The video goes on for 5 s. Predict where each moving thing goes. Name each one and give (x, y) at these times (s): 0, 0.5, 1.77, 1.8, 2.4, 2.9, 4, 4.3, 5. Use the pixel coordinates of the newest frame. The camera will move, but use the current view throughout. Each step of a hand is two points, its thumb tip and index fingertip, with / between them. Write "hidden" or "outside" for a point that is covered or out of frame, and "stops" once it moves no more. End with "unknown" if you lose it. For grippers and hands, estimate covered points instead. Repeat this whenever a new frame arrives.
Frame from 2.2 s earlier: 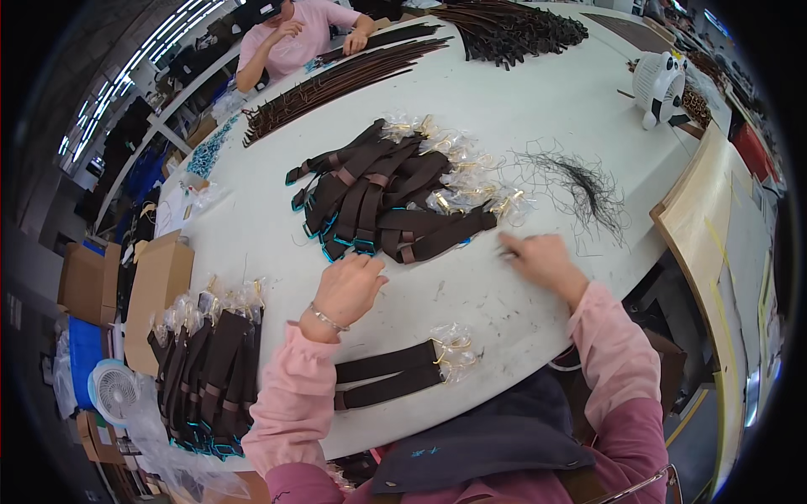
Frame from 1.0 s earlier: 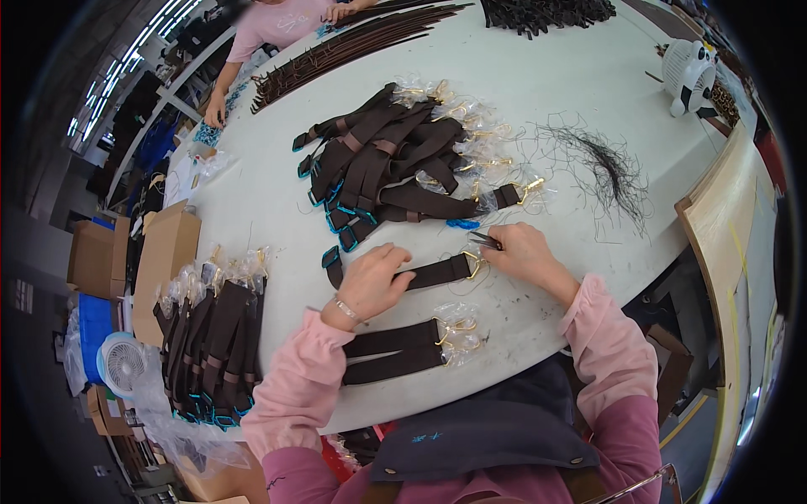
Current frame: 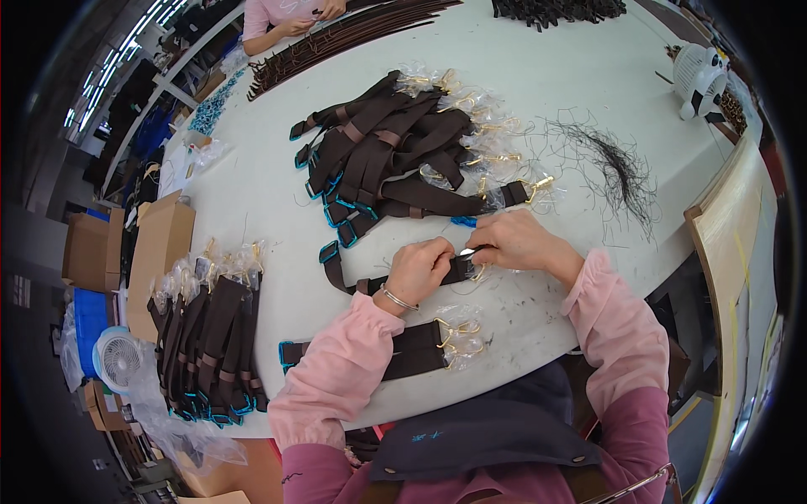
small metal thread snips: (472, 251) (470, 254) (483, 284) (485, 284) (501, 232) (482, 274) (479, 266) (475, 269) (496, 293)
brown strap with blue buckle and gold hook: (381, 283) (380, 284) (383, 285) (385, 284) (437, 269) (453, 264) (452, 264) (463, 257) (439, 273)
left hand: (444, 255)/(447, 253) (444, 250)/(446, 246) (436, 249)/(437, 248) (436, 249)/(437, 248) (453, 244)/(455, 242) (456, 264)/(458, 254) (456, 264)/(455, 249) (453, 270)/(450, 262) (483, 228)/(485, 231)
right hand: (479, 261)/(478, 251) (476, 260)/(478, 251) (492, 275)/(495, 263) (493, 274)/(496, 264) (506, 230)/(500, 221) (488, 284)/(498, 267) (486, 277)/(492, 264) (485, 278)/(490, 267) (494, 306)/(498, 285)

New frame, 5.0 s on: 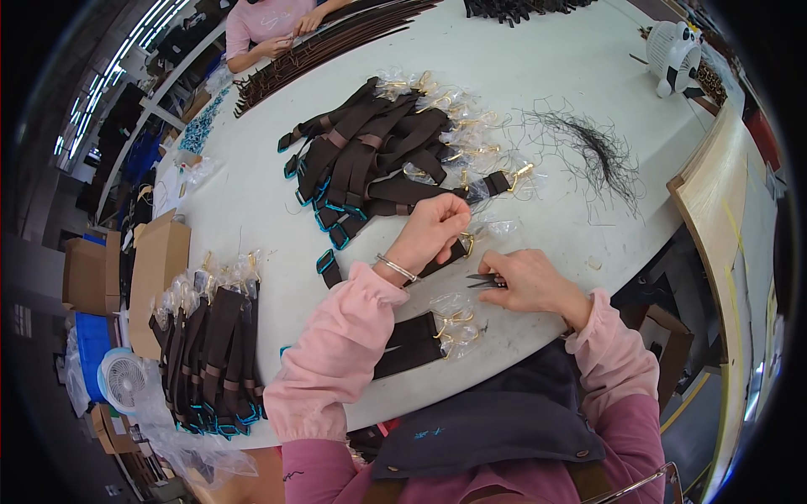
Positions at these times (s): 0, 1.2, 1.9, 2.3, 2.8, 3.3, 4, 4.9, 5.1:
small metal thread snips: (487, 281) (480, 240) (461, 249) (456, 249) (456, 250) (454, 249) (464, 260) (456, 245) (455, 245)
brown strap with blue buckle and gold hook: (429, 266) (416, 267) (374, 272) stops
left hand: (467, 218)/(469, 222) (410, 261)/(414, 252) (434, 247)/(434, 245) (436, 245)/(436, 245) (436, 243)/(436, 244) (434, 243)/(434, 244) (433, 241)/(432, 244) stops
right hand: (486, 294)/(487, 273) (476, 252)/(489, 236) (465, 260)/(474, 245) (464, 257)/(468, 240) (464, 255)/(470, 242) (458, 257)/(468, 242) (471, 271)/(483, 257) (461, 253)/(473, 241) (461, 254)/(471, 241)

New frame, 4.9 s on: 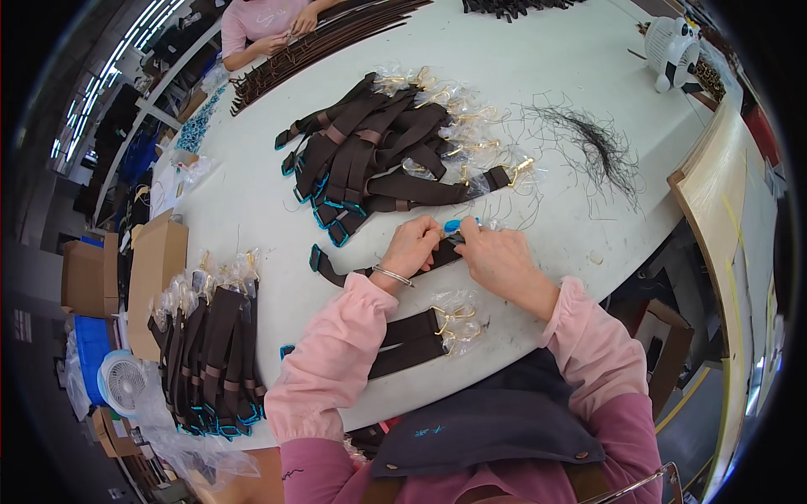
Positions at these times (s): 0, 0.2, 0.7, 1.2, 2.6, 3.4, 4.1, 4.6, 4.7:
small metal thread snips: (458, 241) (457, 241) (457, 241) (453, 240) (463, 256) (460, 255) (478, 250) (470, 244) (468, 243)
brown strap with blue buckle and gold hook: (376, 271) (374, 271) (375, 271) (377, 271) (429, 261) (438, 256) (386, 254) (459, 242) (457, 243)
left hand: (436, 232)/(437, 240) (435, 232)/(437, 239) (435, 233)/(438, 239) (435, 232)/(438, 239) (442, 212)/(445, 223) (454, 198)/(457, 208) (460, 241)/(457, 232) stops
right hand: (462, 248)/(474, 236) (462, 250)/(472, 236) (463, 248)/(473, 236) (459, 246)/(469, 236) (469, 267)/(481, 252) (466, 267)/(476, 252) (484, 261)/(497, 248) (482, 253)/(485, 243) (479, 252)/(485, 242)

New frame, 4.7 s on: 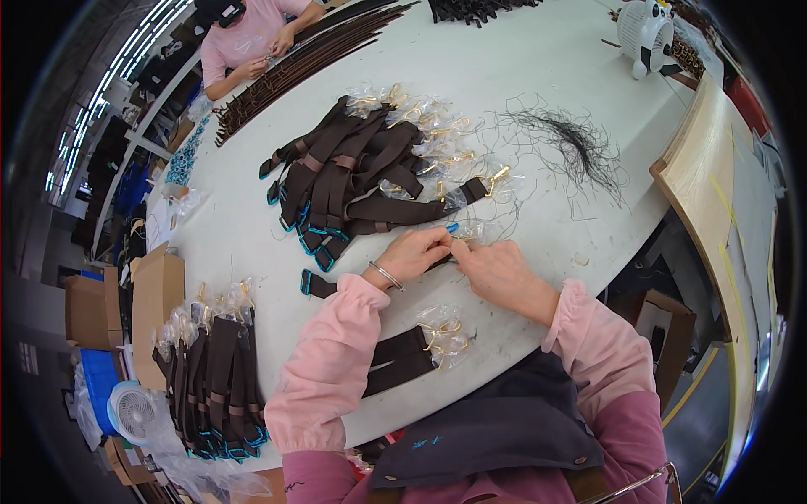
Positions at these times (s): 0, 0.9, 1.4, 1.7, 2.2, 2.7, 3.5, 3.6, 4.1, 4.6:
small metal thread snips: (451, 257) (490, 217) (379, 294) (514, 218) (524, 217) (444, 228) (574, 158) (569, 157) (480, 212) (473, 226)
brown strap with blue buckle and gold hook: (431, 262) (359, 289) (372, 335) (375, 336) (376, 329) stops
brown strap with blue buckle and gold hook: (382, 209) (382, 209) (382, 209) (382, 209) (392, 216) (352, 239) (391, 257) (395, 256) (389, 263) (405, 267)
small blue plastic piece: (450, 228) (450, 228) (450, 228) (450, 228) (505, 202) (521, 184) (543, 159) stops
left hand: (447, 250)/(443, 249) (329, 296)/(332, 291) (370, 364)/(379, 331) (362, 360)/(369, 342) (391, 220)/(389, 205) (347, 236)/(343, 227) (391, 266)/(399, 250) (392, 259)/(397, 249) (386, 268)/(377, 263) (413, 264)/(403, 248)
right hand: (463, 265)/(468, 255) (482, 234)/(493, 244) (394, 291)/(381, 282) (519, 213)/(508, 206) (522, 216)/(513, 198) (428, 254)/(433, 240) (568, 154)/(580, 153) (537, 164)/(546, 151) (482, 223)/(483, 219) (480, 240)/(483, 234)

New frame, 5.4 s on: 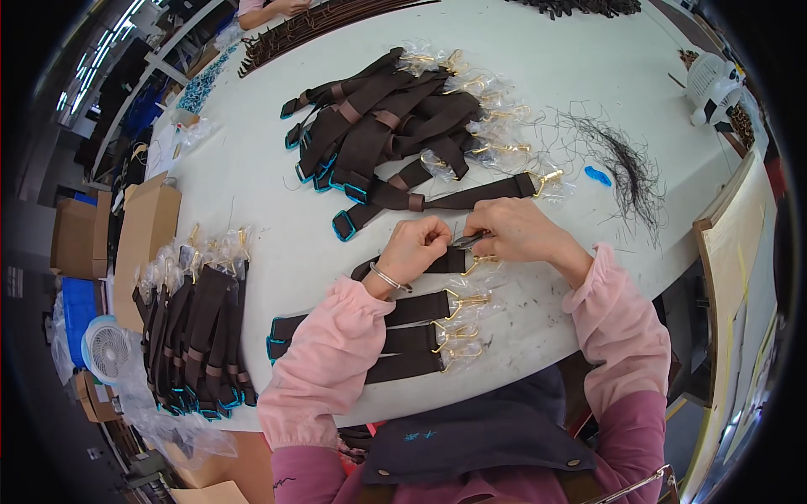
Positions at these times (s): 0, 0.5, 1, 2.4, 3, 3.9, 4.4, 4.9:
small metal thread snips: (469, 239) (465, 243) (461, 245) (473, 270) (495, 260) (482, 259) (478, 259) (476, 268)
brown strap with blue buckle and gold hook: (426, 262) (429, 264) (429, 264) (430, 262) (438, 256) (456, 255) (455, 254) (447, 250)
left hand: (447, 239)/(444, 240) (445, 239)/(442, 240) (440, 236)/(437, 236) (437, 232)/(434, 233) (466, 232)/(472, 219) (463, 246)/(465, 237) (463, 247)/(466, 230) (475, 216)/(474, 200)
right hand: (479, 252)/(476, 235) (477, 253)/(476, 239) (474, 254)/(470, 241) (495, 278)/(489, 269) (499, 271)/(503, 251) (489, 269)/(494, 257) (485, 270)/(492, 259) (480, 278)/(487, 261)

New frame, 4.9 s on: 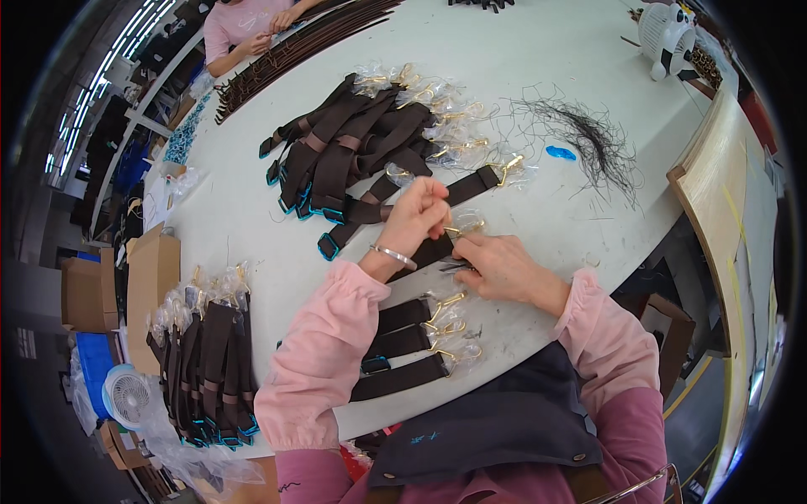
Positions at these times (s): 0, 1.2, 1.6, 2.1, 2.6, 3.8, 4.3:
small metal thread snips: (456, 265) (477, 256) (481, 226) (467, 303) (462, 260) (454, 261) (455, 263)
brown strap with blue buckle and gold hook: (426, 253) (372, 279) (392, 274) (429, 259) (440, 262) (434, 263) (433, 263)
left hand: (446, 216)/(443, 202) (341, 295)/(349, 269) (401, 284)/(416, 258) (430, 265)/(435, 244) (439, 260)/(438, 254) (441, 256)/(441, 243) (441, 256)/(440, 240)
right hand: (463, 274)/(466, 257) (485, 260)/(474, 245) (484, 236)/(481, 219) (469, 320)/(473, 298) (468, 274)/(480, 256) (464, 271)/(466, 255) (464, 273)/(473, 258)

